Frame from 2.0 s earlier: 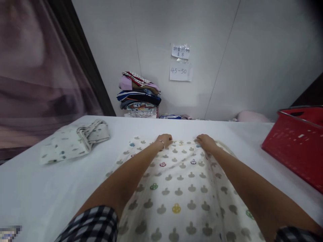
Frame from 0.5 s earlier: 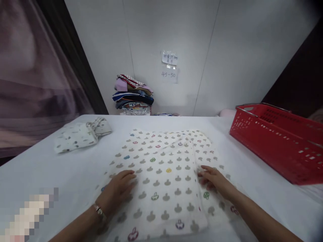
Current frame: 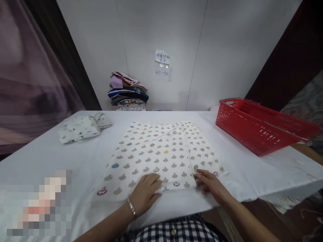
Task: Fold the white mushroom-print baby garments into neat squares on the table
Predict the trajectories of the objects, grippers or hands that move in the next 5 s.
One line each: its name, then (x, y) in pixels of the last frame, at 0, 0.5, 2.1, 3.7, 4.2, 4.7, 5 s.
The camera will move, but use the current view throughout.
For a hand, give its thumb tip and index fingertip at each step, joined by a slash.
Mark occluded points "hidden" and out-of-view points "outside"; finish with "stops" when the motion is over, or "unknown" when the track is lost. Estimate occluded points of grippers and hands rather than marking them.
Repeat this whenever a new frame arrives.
white mushroom-print cloth: (161, 153) (162, 154) (164, 152) (166, 153) (167, 152) stops
left hand: (158, 194)/(163, 186) (161, 184)/(164, 182) (112, 183)/(111, 175) unknown
right hand: (198, 175)/(196, 171) (197, 182)/(197, 176) (196, 130)/(195, 126) (228, 170)/(227, 166) (228, 171)/(228, 170) (227, 170)/(229, 172) (227, 171)/(228, 172)

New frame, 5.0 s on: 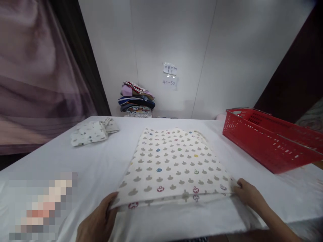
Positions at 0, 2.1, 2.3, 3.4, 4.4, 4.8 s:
white mushroom-print cloth: (173, 160) (171, 87) (168, 137) (163, 166) (164, 158) (164, 156)
left hand: (111, 207)/(115, 195) (104, 57)/(104, 51) (113, 147)/(116, 143) (122, 178)/(121, 176) (153, 171)/(157, 158) (153, 172)/(157, 158)
right hand: (237, 187)/(237, 189) (240, 85)/(242, 82) (220, 144)/(218, 141) (214, 179)/(209, 173) (189, 134)/(189, 135) (191, 133)/(192, 133)

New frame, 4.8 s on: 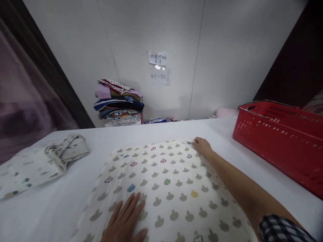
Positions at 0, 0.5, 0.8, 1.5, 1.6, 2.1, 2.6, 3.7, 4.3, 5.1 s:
white mushroom-print cloth: (159, 192) (159, 191) (159, 191) (159, 191) (160, 191) (159, 191) (154, 190) (156, 190) (152, 197) (155, 194)
left hand: (140, 230)/(145, 203) (141, 229)/(145, 203) (141, 230)/(145, 203) (141, 230)/(145, 204) (141, 229)/(145, 203) (140, 231)/(144, 204) (173, 167)/(181, 178) (179, 172)/(177, 173) (173, 168)/(180, 173) (175, 171)/(180, 175)
right hand: (194, 143)/(194, 143) (189, 156)/(187, 157) (191, 147)/(191, 149) (188, 151)/(185, 151) (182, 170)/(179, 170) (181, 170)/(177, 172) (180, 177)/(177, 178) (193, 138)/(194, 139) (178, 178)/(178, 181) (192, 139)/(193, 141)

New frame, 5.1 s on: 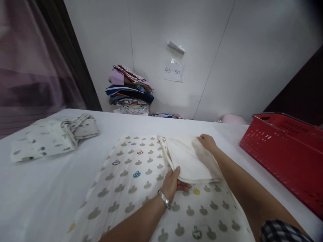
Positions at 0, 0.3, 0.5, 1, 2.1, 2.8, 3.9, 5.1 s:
white mushroom-print cloth: (157, 184) (155, 184) (153, 186) (153, 187) (160, 185) (162, 188) (164, 189) (158, 189)
left hand: (180, 166)/(184, 171) (180, 167)/(185, 174) (177, 166)/(187, 175) (177, 165)/(188, 171) (181, 166)/(189, 177) (172, 147)/(171, 148) (122, 138)/(117, 140) (105, 216)/(109, 191)
right hand: (200, 139)/(199, 141) (189, 154)/(190, 159) (183, 169)/(184, 174) (185, 176)/(185, 177) (201, 135)/(199, 137) (187, 142)/(186, 136) (193, 145)/(194, 139) (213, 192)/(213, 177)

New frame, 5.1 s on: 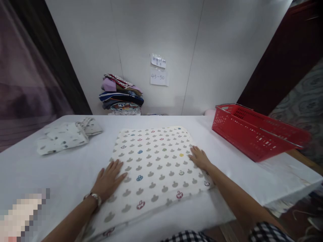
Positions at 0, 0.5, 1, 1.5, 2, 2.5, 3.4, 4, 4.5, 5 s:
right hand: (191, 155)/(192, 149) (214, 170)/(213, 165) (216, 173)/(217, 169) (218, 176)/(218, 170) (215, 177)/(217, 172) (215, 175)/(217, 169) unknown

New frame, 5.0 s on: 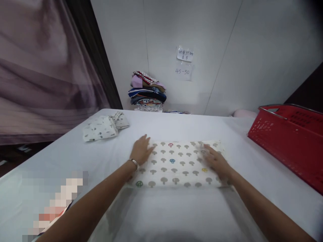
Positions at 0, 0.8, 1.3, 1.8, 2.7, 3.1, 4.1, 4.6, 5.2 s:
white mushroom-print cloth: (178, 163) (178, 163) (176, 162) (176, 162) (180, 162) (183, 153) (183, 160) stops
right hand: (205, 155)/(204, 144) (191, 154)/(192, 145) (225, 159)/(228, 152) (218, 150)/(220, 152) (227, 145)/(221, 141) (239, 137)/(234, 133) (243, 182)/(236, 175) (218, 162)/(214, 152) (195, 150)/(196, 142)

